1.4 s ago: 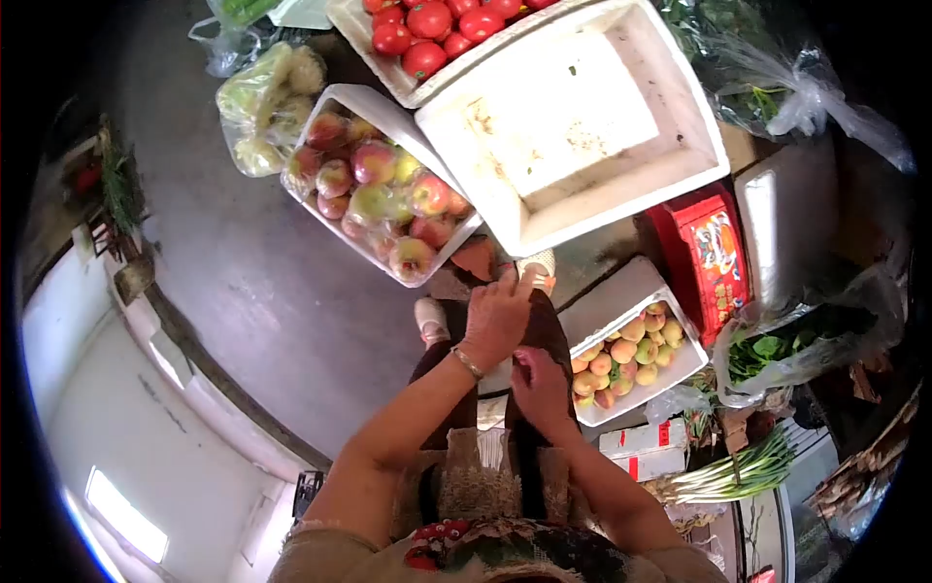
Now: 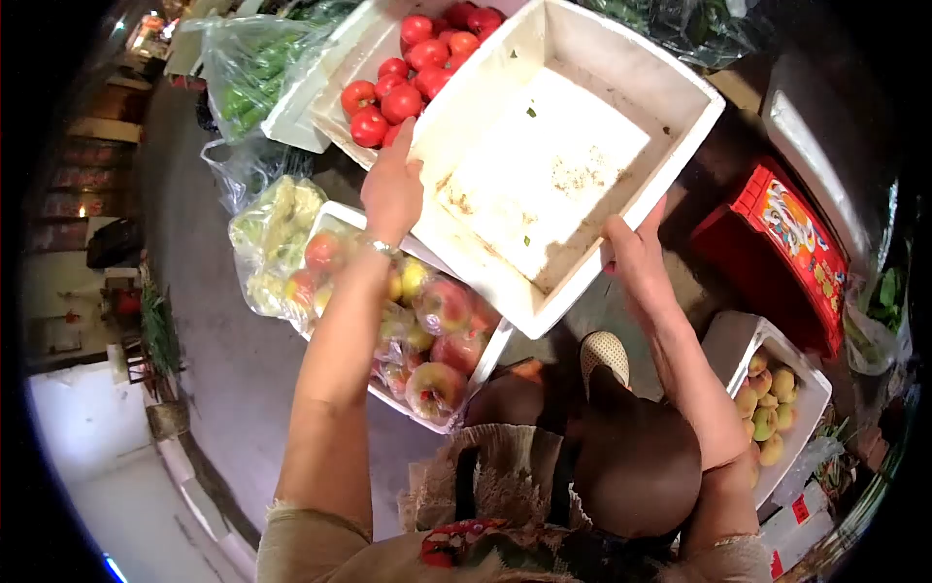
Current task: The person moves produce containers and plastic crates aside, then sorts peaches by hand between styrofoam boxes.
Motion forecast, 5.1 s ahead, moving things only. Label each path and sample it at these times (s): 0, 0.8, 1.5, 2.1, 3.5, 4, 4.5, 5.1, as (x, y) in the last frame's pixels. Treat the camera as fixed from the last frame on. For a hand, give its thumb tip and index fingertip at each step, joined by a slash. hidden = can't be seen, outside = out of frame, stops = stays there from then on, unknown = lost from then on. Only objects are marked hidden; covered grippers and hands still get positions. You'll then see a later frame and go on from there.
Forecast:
empty white styrofoam box: (553, 160) (545, 165) (649, 221) (811, 127) (787, 82) (781, 54) (790, 29) (790, 29)
styrofoam box of wrapped apples: (405, 321) (405, 321) (405, 321) (392, 307) (373, 351) (366, 367) (360, 368) (368, 366)
left hand: (415, 164)/(409, 119) (416, 166)/(409, 124) (454, 212)/(425, 149) (530, 304)/(515, 284) (441, 460)/(444, 453) (402, 492)/(407, 485) (400, 434)/(404, 408) (402, 434)/(409, 407)
right hand: (613, 217)/(645, 181) (604, 223)/(660, 189) (733, 284)/(765, 243) (871, 231)/(858, 216) (856, 168)/(848, 154) (834, 186)/(825, 171) (485, 345)/(477, 328) (487, 302)/(475, 253)

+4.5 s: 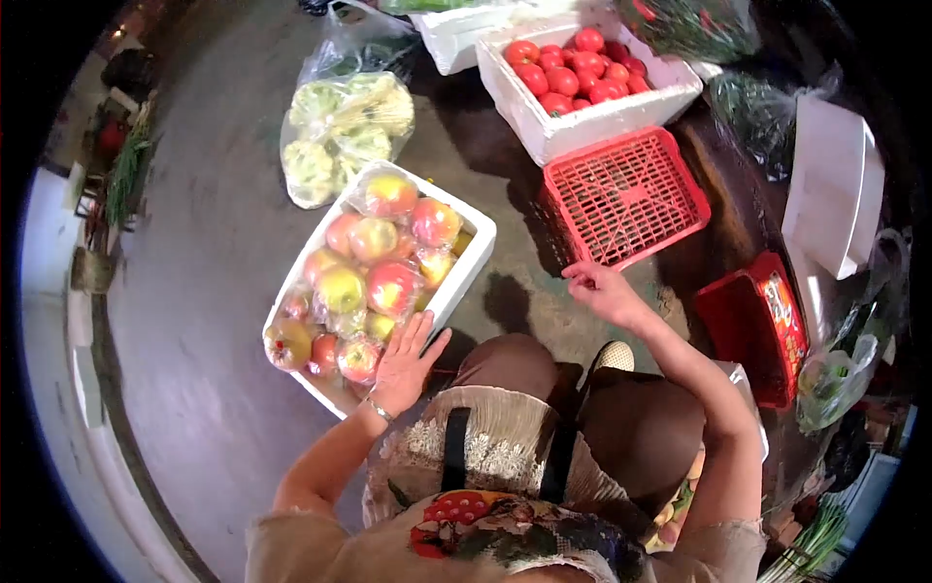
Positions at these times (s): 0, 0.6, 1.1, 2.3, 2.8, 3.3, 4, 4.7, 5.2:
red plastic lattice crate: (626, 200) (625, 197) (650, 228) (663, 221) stops
styrofoam box of tomatoes: (585, 85) (585, 85) (585, 85) (586, 80) (577, 105) (563, 109) (444, 219) (395, 279) (391, 270)
dirty, stained styrofoam box: hidden hidden hidden hidden hidden hidden (602, 91) (583, 107) (580, 81)
left hand: (423, 361)/(446, 330) (420, 362)/(448, 333) (427, 361)/(445, 334) (538, 106)/(520, 83) (506, 142)/(494, 118) (492, 121)/(482, 104) (294, 369)/(255, 321) (292, 408)/(258, 372) (308, 389)/(276, 352)
right hand: (573, 290)/(566, 274) (567, 262)/(577, 218) (619, 290)/(621, 267) (679, 75)/(691, 83) (678, 109)/(685, 109) (681, 116)/(672, 104) (594, 203)/(578, 164) (568, 133)/(564, 146) (586, 142)/(565, 131)

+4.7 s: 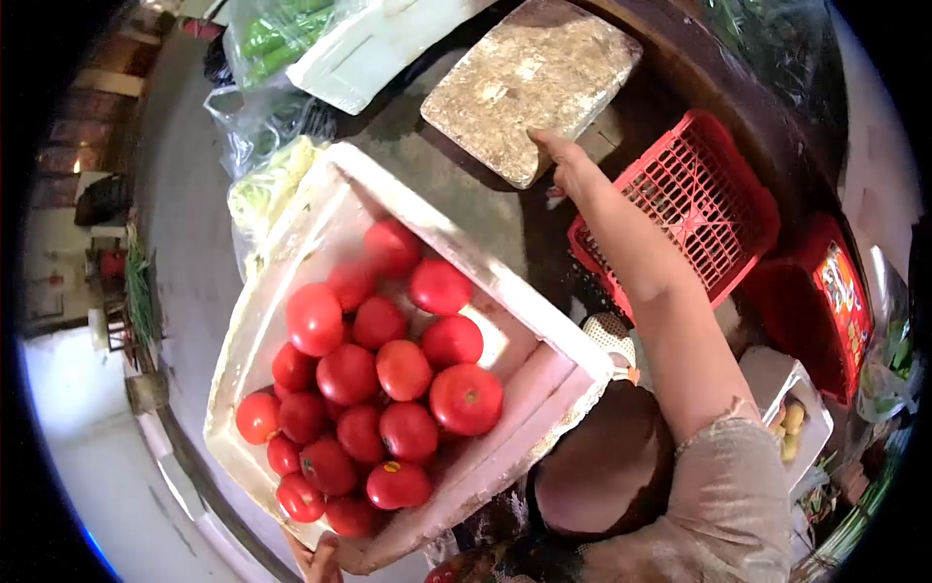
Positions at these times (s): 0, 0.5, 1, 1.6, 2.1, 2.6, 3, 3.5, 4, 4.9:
red plastic lattice crate: (684, 216) (684, 216) (684, 216) (684, 216) (667, 206) (545, 80) (532, 87) (515, 88) (516, 85) (549, 143)
styrofoam box of tomatoes: (393, 372) (383, 378) (388, 350) (393, 362) (387, 358) (390, 363) (387, 359) (387, 362) (384, 360) (371, 387)
dirty, stained styrofoam box: (532, 87) (474, 85) (799, 227) (784, 570) stops
left hand: (333, 546)/(300, 515) (334, 542)/(303, 508) (323, 527)/(288, 492) (321, 526)/(287, 485) (324, 534)/(291, 494) (326, 529)/(290, 491) (332, 532)/(300, 495) (329, 530)/(289, 498) (330, 532)/(294, 497) (331, 539)/(291, 500)
right hand: (527, 127)/(533, 138) (543, 159)/(514, 145) (732, 299)/(716, 249) (856, 374)/(850, 319) (698, 265)/(696, 251) (578, 124)/(575, 121) (551, 125)/(554, 127) (535, 144)/(541, 144) (512, 152)/(511, 163) (558, 307)/(526, 307)

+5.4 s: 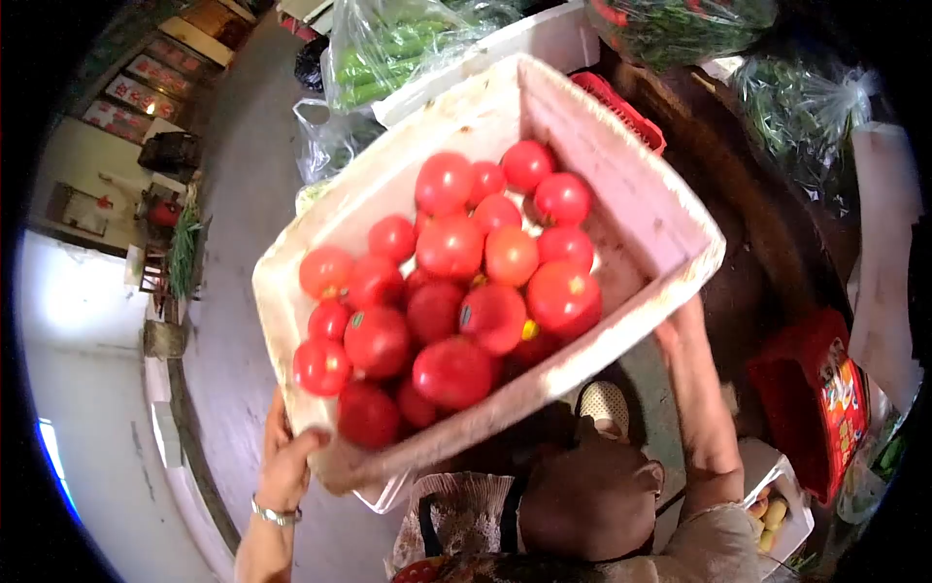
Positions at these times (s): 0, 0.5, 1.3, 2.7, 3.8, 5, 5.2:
styrofoam box of tomatoes: (473, 277) (539, 129) (529, 133) (538, 157) stops
red plastic crate with printed orange label: (808, 401) (808, 401) (808, 401) (719, 370) (660, 284) stops
left hand: (323, 438)/(303, 371) (431, 215)/(422, 187) (435, 186)/(425, 165) (491, 386)/(501, 357) stops
right hand: (670, 249)/(650, 243) (688, 106)/(675, 103) (685, 140)/(673, 137) (728, 399)/(742, 355) (678, 352)/(688, 338) (670, 536)/(697, 520) (667, 536)/(692, 526)

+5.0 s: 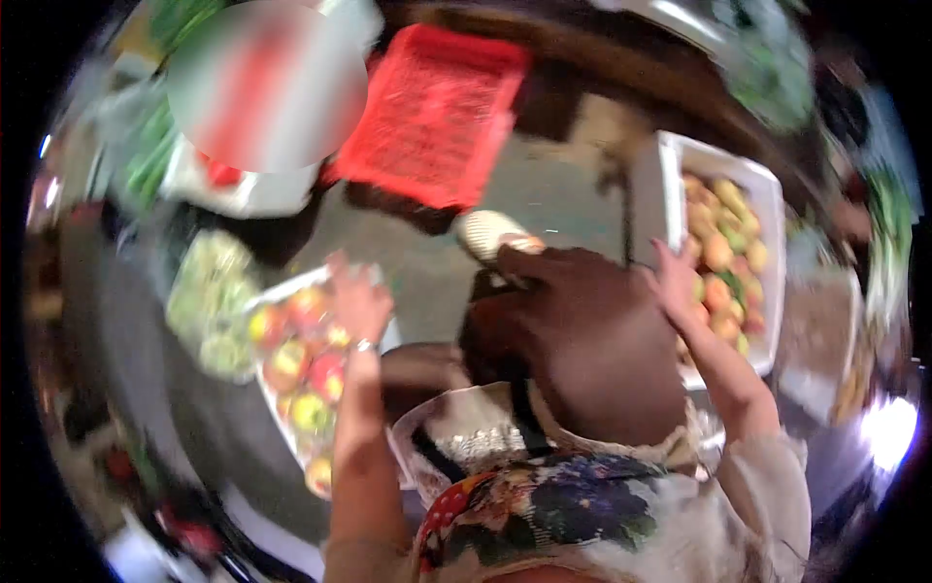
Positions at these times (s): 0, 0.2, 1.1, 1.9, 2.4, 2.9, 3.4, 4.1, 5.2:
dirty, stained styrofoam box: (815, 332) (815, 332) (815, 332) (811, 312) (808, 341) (850, 202) (811, 173) (445, 88) (434, 99)
red plastic crate with printed orange label: (433, 117) (433, 117) (433, 117) (433, 117) (438, 116) (466, 143) (337, 141) (170, 439) (483, 206)
left hand: (377, 288)/(365, 269) (373, 286)/(363, 265) (372, 291)/(365, 275) (385, 281)/(372, 251) (441, 184)/(428, 175) (440, 248)/(418, 225) (360, 352)/(328, 315) (310, 522)/(296, 505) (415, 325)/(387, 283)
right hand: (651, 271)/(655, 238) (647, 272)/(657, 244) (688, 257)/(706, 226) (831, 271)/(850, 260) (831, 307)/(858, 294) (852, 249)/(875, 221) unknown

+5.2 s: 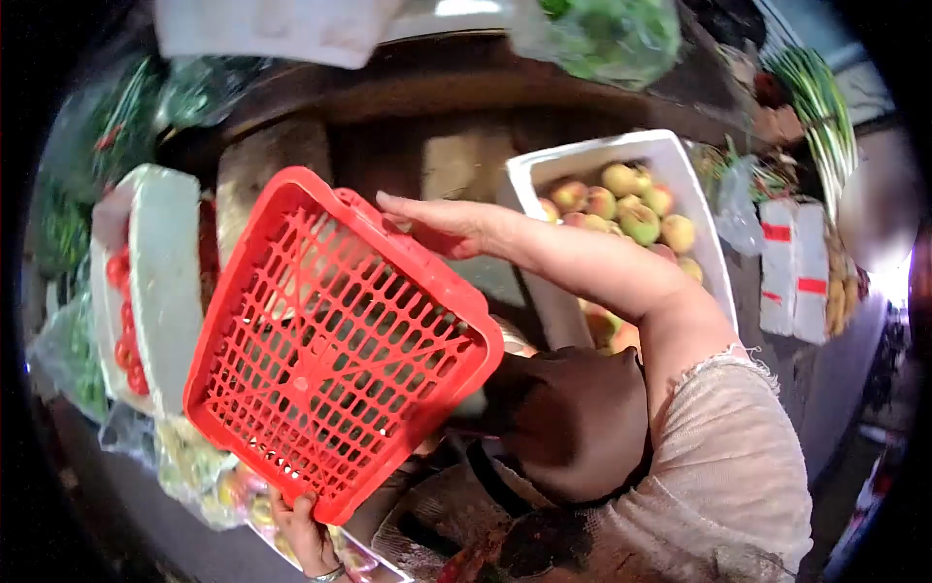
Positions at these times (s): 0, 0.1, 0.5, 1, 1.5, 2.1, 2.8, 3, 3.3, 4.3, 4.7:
dirty, stained styrofoam box: (269, 168) (269, 168) (269, 168) (269, 168) (269, 168) (231, 276) (239, 284) (244, 281) (251, 271) (225, 271) (229, 266)
red plastic crate with printed orange label: (338, 343) (361, 318) (641, 189) (734, 175) (718, 169) stops
left hand: (309, 494)/(278, 461) (307, 476)/(281, 438) (411, 350)/(394, 290) (303, 392)/(289, 354) (298, 445)/(260, 427) (300, 444)/(267, 421) unknown
right hand: (377, 204)/(359, 239) (417, 193)/(396, 223) (843, 209)/(811, 188) (780, 167)/(789, 150) (330, 176)/(350, 132) (298, 269)/(313, 228) (308, 260)/(327, 223) (303, 196)/(323, 176) (273, 159)/(290, 135) (287, 203)/(296, 174) (283, 174)/(290, 149)

